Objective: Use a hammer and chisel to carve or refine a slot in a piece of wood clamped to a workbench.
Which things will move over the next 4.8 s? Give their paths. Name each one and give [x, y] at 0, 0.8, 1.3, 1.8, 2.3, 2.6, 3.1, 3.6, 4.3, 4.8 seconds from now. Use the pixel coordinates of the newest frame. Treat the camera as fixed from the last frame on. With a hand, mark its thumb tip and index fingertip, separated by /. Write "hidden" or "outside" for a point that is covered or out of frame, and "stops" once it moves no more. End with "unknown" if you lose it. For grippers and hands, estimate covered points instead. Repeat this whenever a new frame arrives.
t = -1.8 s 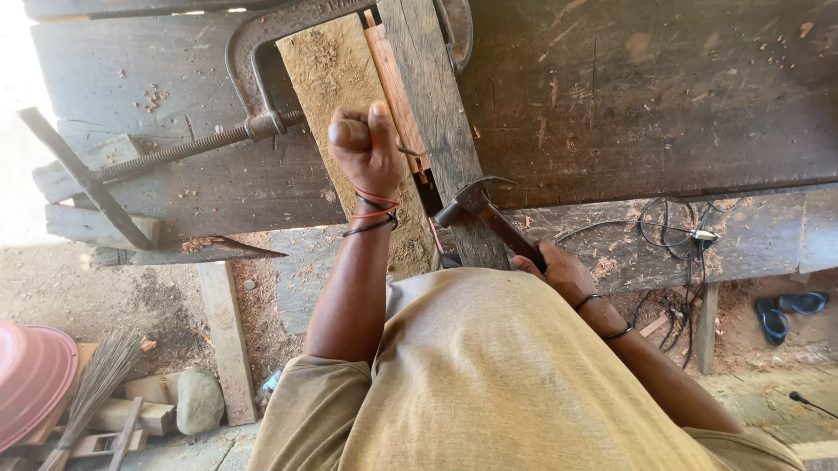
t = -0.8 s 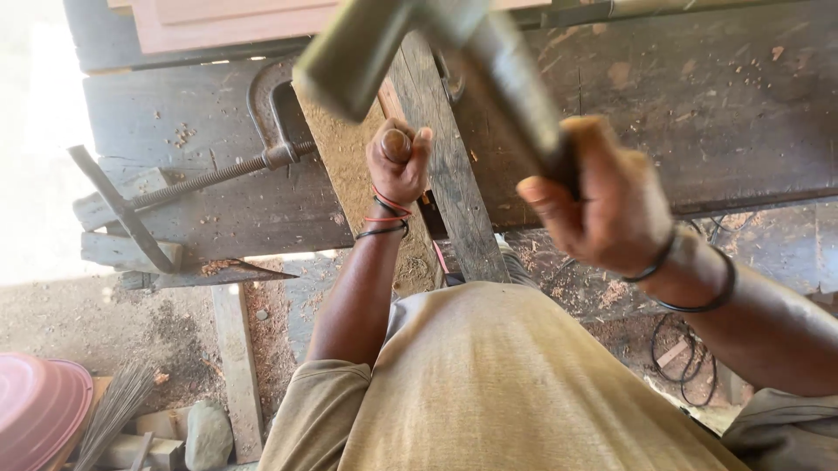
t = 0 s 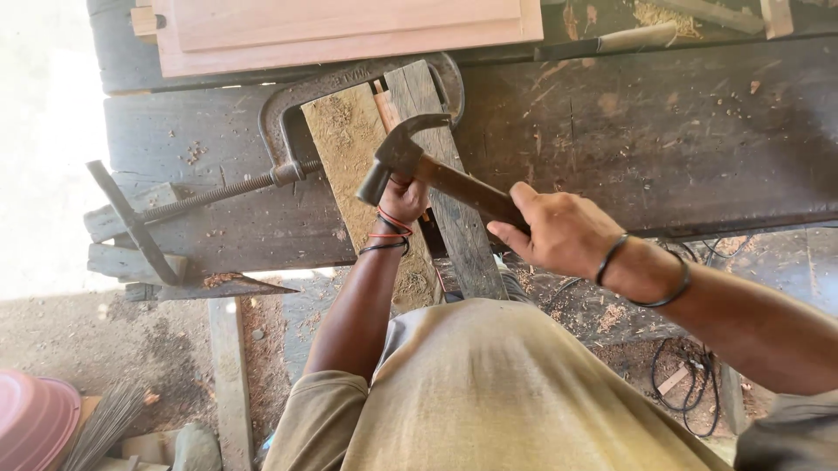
claw hammer with wooden handle: [445, 179] [443, 161] [441, 173] [510, 178] [493, 248] [493, 246] [492, 245] [492, 245] [492, 245] [519, 111]
chisel with wooden handle: [403, 179] [403, 168] [404, 174] [416, 219] [392, 149] [389, 143] [394, 146] [393, 145] [396, 148] [399, 157]
left hand: [427, 163]/[423, 166] [425, 166]/[423, 159] [427, 165]/[424, 167] [441, 197]/[428, 208] [401, 102]/[396, 117] [411, 115]/[403, 136] [414, 117]/[405, 138] [416, 118]/[406, 136] [419, 124]/[410, 138] [423, 137]/[414, 154]
right hand: [495, 226]/[527, 210] [504, 215]/[532, 197] [499, 227]/[520, 212] [529, 244]/[546, 242] [516, 289]/[537, 282] [513, 284]/[531, 279] [511, 285]/[530, 279] [512, 285]/[530, 282] [512, 285]/[530, 280] [554, 199]/[566, 181]

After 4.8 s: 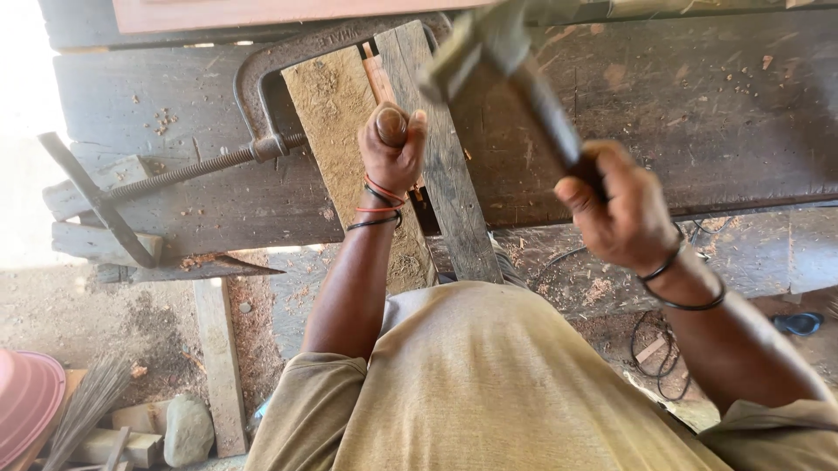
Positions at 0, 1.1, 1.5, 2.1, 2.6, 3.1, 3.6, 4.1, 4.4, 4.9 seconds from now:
claw hammer with wooden handle: [530, 89] [440, 156] [504, 20] [457, 112] [447, 145] [541, 175] [501, 243] stops
chisel with wooden handle: [393, 135] [389, 155] [394, 144] [393, 147] [394, 147] [387, 126] [379, 120] stops
left hand: [420, 113]/[409, 132] [416, 139]/[415, 133] [423, 124]/[411, 142] [422, 130]/[410, 143] [421, 129]/[417, 122] [399, 81]/[395, 96] [392, 77]/[389, 97] [398, 82]/[389, 104] stops
right hand: [565, 191]/[577, 170] [497, 208]/[533, 184] [529, 161]/[550, 148] [505, 199]/[527, 172] [497, 205]/[524, 187] [559, 238]/[569, 242] [528, 285]/[545, 280] stops

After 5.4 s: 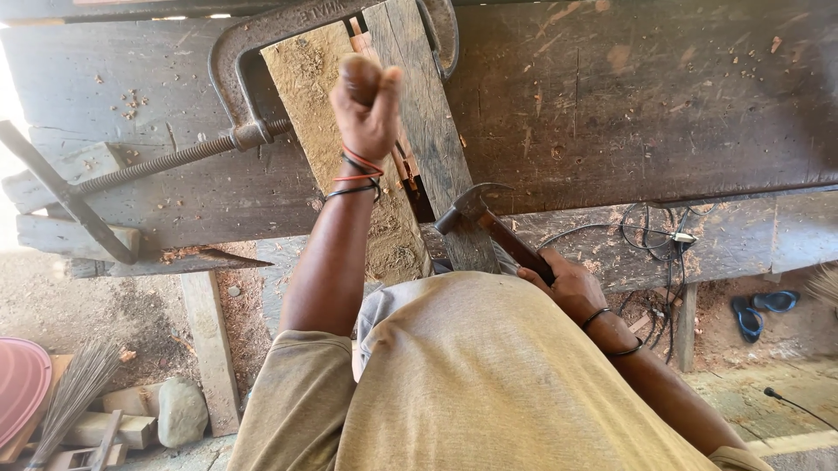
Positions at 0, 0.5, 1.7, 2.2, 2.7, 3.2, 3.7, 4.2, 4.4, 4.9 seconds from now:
claw hammer with wooden handle: [494, 226] [556, 62] [424, 114] [433, 130] [431, 116] [493, 123] [497, 223] stops
chisel with wooden handle: [372, 102] [382, 114] [379, 120] [380, 131] [381, 119] [387, 148] [383, 101] stops
left hand: [396, 72]/[387, 88] [413, 92]/[400, 108] [411, 113]/[410, 115] [411, 120]/[412, 116] [414, 104]/[409, 108] [413, 127]/[402, 131] [395, 40]/[388, 55] [410, 66]/[397, 84] stops
right hand: [519, 272]/[537, 266] [591, 176]/[607, 157] [497, 178]/[532, 146] [500, 187]/[543, 165] [495, 178]/[531, 157] [540, 206]/[545, 192] [526, 270]/[543, 265] [522, 266]/[538, 259] stops

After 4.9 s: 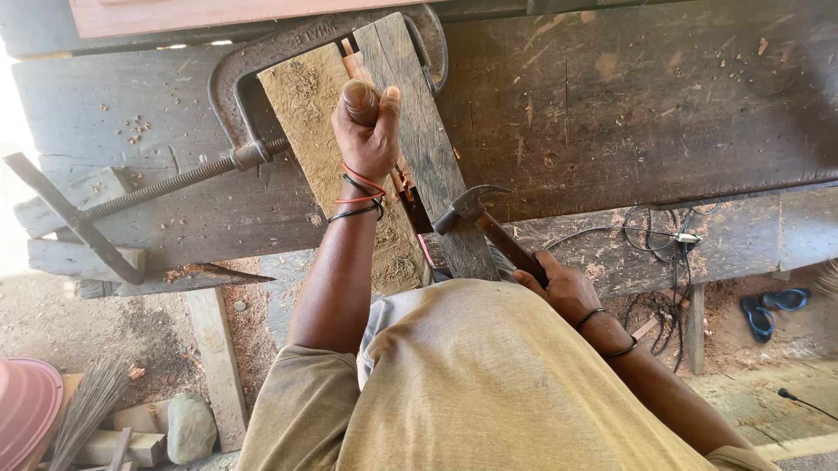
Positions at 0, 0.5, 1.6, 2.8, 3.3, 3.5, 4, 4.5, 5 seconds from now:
claw hammer with wooden handle: [488, 228] [487, 227] [515, 177] [428, 149] [469, 73] [432, 155] [427, 152] [532, 142] [502, 219]
chisel with wooden handle: [369, 119] [373, 119] [381, 128] [382, 152] [381, 143] [382, 151] [376, 150] [371, 110] [376, 133]
left hand: [392, 89]/[383, 108] [398, 90]/[387, 108] [408, 101]/[396, 120] [406, 138]/[402, 140] [408, 132]/[398, 146] [410, 137]/[410, 136] [406, 141]/[407, 146] [378, 65]/[373, 73] [386, 138]/[387, 128]
right hand: [516, 275]/[532, 265] [515, 275]/[530, 269] [541, 243]/[550, 240] [492, 213]/[518, 192] [511, 194]/[528, 173] [496, 216]/[519, 192] [486, 214]/[519, 190] [548, 220]/[556, 211] [526, 273]/[546, 263]

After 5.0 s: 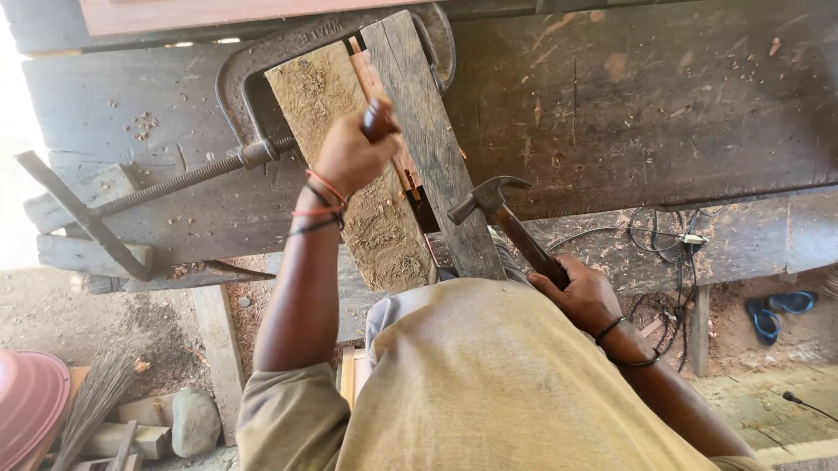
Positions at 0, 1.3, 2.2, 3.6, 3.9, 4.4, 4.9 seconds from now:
claw hammer with wooden handle: [508, 225] [565, 264] [537, 338] [523, 318] [516, 304] [522, 314] [520, 313]
chisel with wooden handle: [384, 137] [452, 251] [445, 253] [444, 243] stops
left hand: [394, 142]/[394, 133] [470, 300]/[475, 292] [466, 297]/[466, 276] [462, 289]/[465, 272] [461, 284]/[463, 269] stops
right hand: [532, 279]/[551, 269] [570, 312]/[577, 305] [545, 328]/[552, 331] [531, 284]/[550, 288] [531, 279]/[544, 286] stops

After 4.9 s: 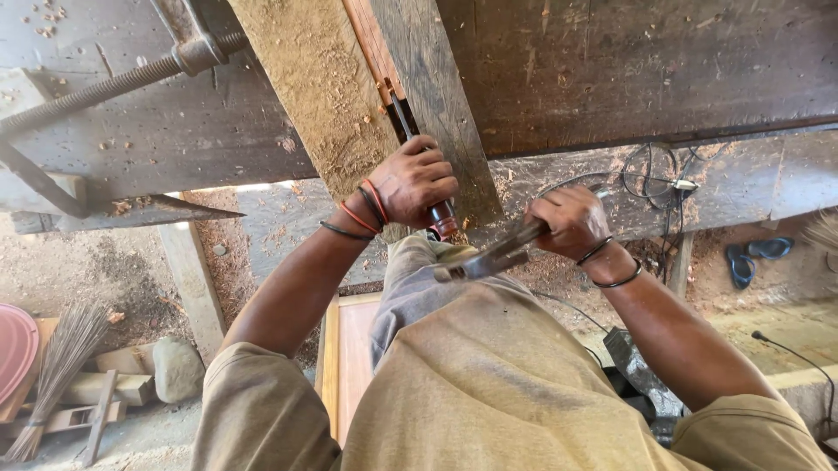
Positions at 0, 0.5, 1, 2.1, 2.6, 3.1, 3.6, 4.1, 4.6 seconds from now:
claw hammer with wooden handle: [504, 251] [508, 238] [529, 240] [515, 274] [509, 284] [496, 239] [505, 260] [514, 263] [505, 244]
chisel with wooden handle: [420, 164] [326, 93] [420, 174] [424, 172] stops
left hand: [439, 210]/[443, 193] [372, 63]/[347, 59] [439, 220]/[441, 203] [438, 221]/[444, 199] [440, 221]/[444, 199] [441, 222]/[446, 199] [444, 220]/[448, 198] stops
right hand: [523, 211]/[536, 219] [541, 227]/[549, 231] [550, 236]/[555, 235] [528, 236]/[549, 245] [521, 232]/[542, 239] [520, 222]/[539, 231] [517, 225]/[544, 234] [522, 213]/[539, 219] [522, 215]/[540, 220]

